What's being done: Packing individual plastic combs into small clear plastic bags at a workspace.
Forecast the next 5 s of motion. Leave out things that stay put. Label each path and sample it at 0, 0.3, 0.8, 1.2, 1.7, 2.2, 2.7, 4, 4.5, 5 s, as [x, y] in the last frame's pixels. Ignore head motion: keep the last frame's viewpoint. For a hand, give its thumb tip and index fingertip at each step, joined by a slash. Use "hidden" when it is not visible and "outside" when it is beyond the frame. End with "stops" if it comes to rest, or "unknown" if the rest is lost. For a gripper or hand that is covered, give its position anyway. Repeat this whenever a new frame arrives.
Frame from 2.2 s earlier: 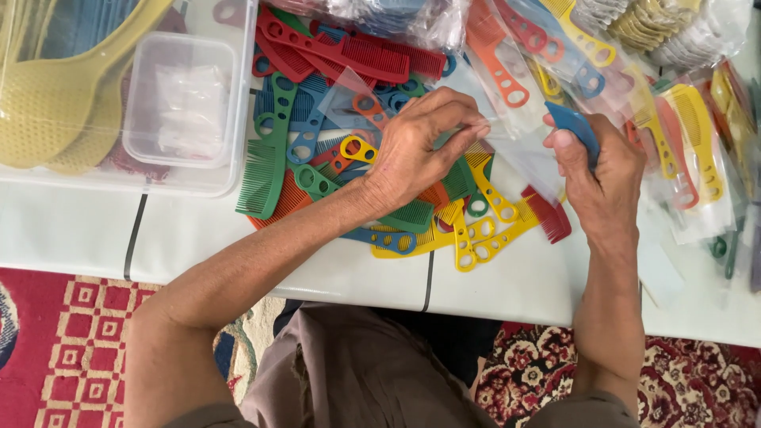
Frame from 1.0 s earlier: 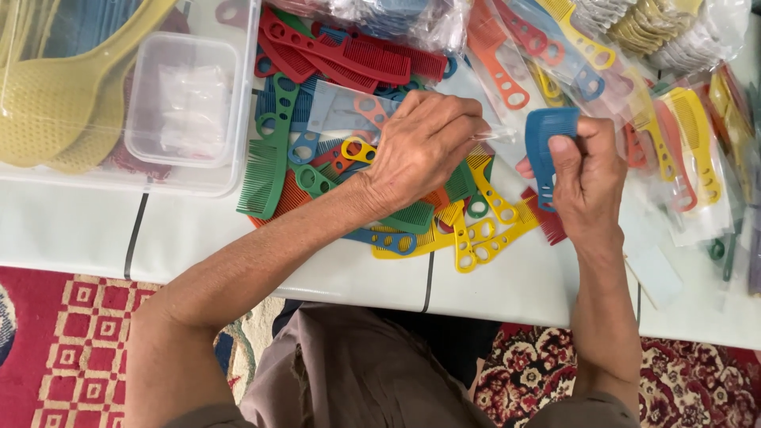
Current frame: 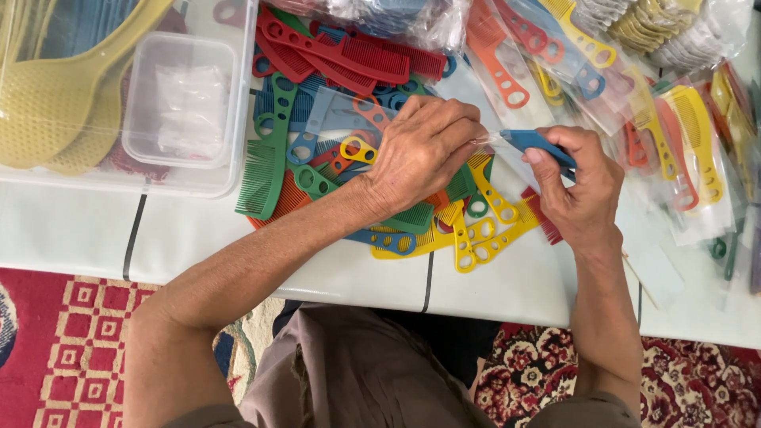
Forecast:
blue plastic comb: [556, 157] [547, 159] [548, 165] [553, 171] [550, 171] [546, 169] [537, 163] [540, 161] [533, 141] [514, 142]
left hand: [485, 136]/[479, 131] [485, 137]/[482, 138] [486, 146]/[482, 152] [486, 153]/[486, 154] [483, 157]/[487, 153] [486, 152]/[480, 152] [483, 143]/[480, 137] [480, 137]/[494, 131] [481, 129]/[495, 102] [470, 131]/[470, 129]
right hand: [536, 148]/[548, 139] [525, 155]/[526, 147] [519, 157]/[520, 144] [524, 163]/[517, 144] [524, 164]/[506, 145] [508, 163]/[494, 148] [516, 157]/[510, 147] [499, 178]/[506, 135] [519, 147]/[507, 135] [515, 138]/[514, 131]

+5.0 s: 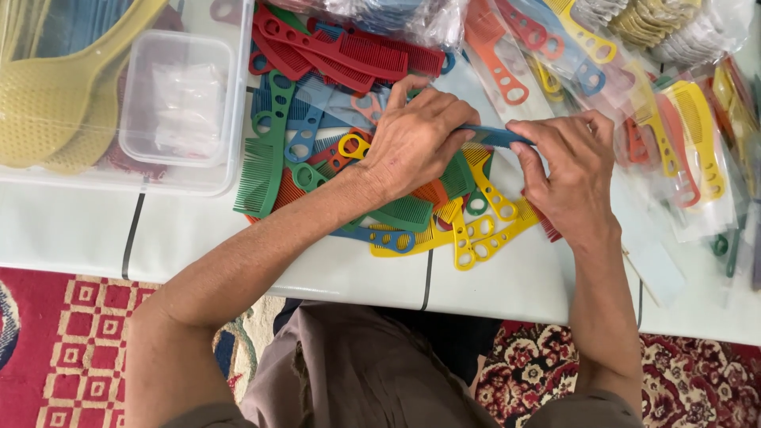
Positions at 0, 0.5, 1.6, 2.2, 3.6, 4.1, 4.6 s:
blue plastic comb: [514, 139] [494, 132] [529, 118] [471, 138] stops
small clear plastic bag: [380, 113] [378, 115] [494, 50] [429, 61] [411, 56] [412, 63] [418, 62]
left hand: [469, 128]/[469, 126] [467, 112]/[475, 123] [492, 141]/[490, 84] [464, 103]/[479, 86] [444, 77]/[462, 51] [459, 101]/[466, 81] [465, 103]/[468, 93]
right hand: [514, 135]/[513, 128] [522, 131]/[524, 124] [539, 133]/[543, 127] [485, 155]/[480, 149] stops

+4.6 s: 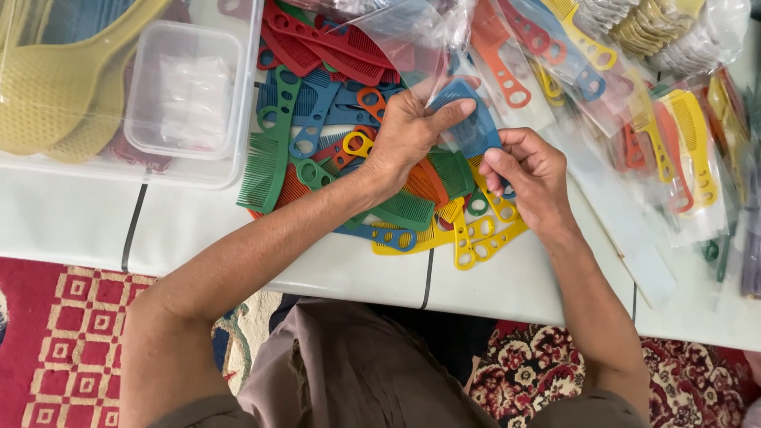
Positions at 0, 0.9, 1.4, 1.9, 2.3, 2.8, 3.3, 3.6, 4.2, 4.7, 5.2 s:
blue plastic comb: [478, 138] [499, 128] [506, 123] [497, 88] [496, 89] [490, 78] [488, 78] [478, 83] [471, 83] [467, 90] [465, 97]
small clear plastic bag: [428, 62] [458, 60] [487, 62] [466, 49] [465, 53] [467, 54] [472, 57] [459, 61] [455, 64] [443, 69] [435, 77]
left hand: [473, 103]/[476, 94] [498, 141]/[492, 131] [482, 132]/[482, 134] [464, 95]/[468, 108] [472, 111]/[476, 124] [474, 122]/[481, 131] [472, 133]/[478, 143] [480, 146]/[487, 149] [478, 124]/[480, 131] [481, 132]/[484, 147] [482, 139]/[484, 148]
right hand: [490, 153]/[488, 145] [510, 145]/[500, 142] [516, 139]/[508, 136] [519, 138]/[501, 142] [529, 132]/[511, 133] [527, 134]/[510, 132] [521, 141]/[499, 145] [520, 140]/[499, 150] [520, 136]/[509, 141] stops

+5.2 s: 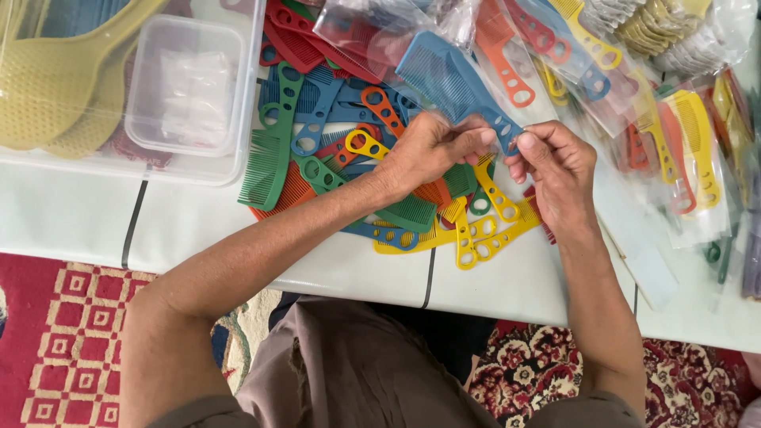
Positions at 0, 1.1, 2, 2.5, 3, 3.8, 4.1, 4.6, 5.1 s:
blue plastic comb: [467, 94] [463, 79] [461, 84] [458, 80] [453, 81] stops
left hand: [484, 137]/[486, 146] [492, 126]/[493, 140] [493, 127]/[495, 143] [497, 140]/[497, 150] [495, 137]/[493, 151] [496, 145]/[495, 155] [484, 107]/[489, 138] [488, 109]/[483, 145] [490, 118]/[486, 149]
right hand: [526, 134]/[517, 139] [527, 148]/[519, 150] [520, 146]/[512, 145] [520, 151]/[510, 140] [516, 145]/[519, 125] stops

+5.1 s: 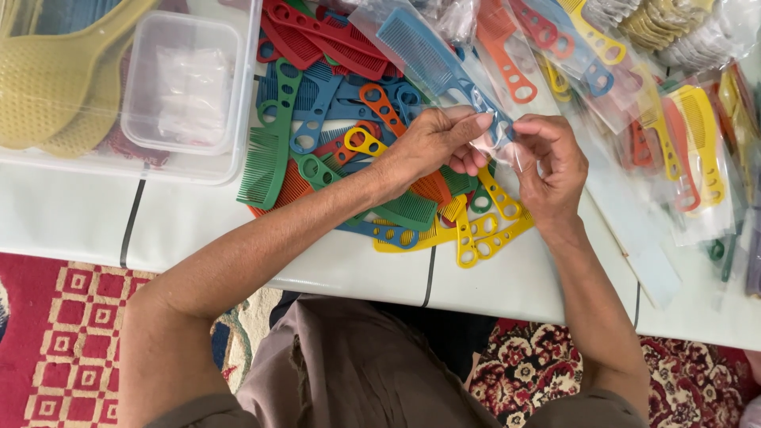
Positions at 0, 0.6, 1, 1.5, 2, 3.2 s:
blue plastic comb: [451, 75] [452, 74] [452, 73] [452, 75] [452, 72] [469, 79]
small clear plastic bag: [444, 73] [446, 73] [447, 73] [447, 75] [448, 73] [463, 83]
left hand: [492, 117]/[488, 149] [475, 97]/[483, 132] [476, 95]/[481, 133] [479, 100]/[482, 138] [480, 99]/[482, 137] [496, 123]/[491, 151]

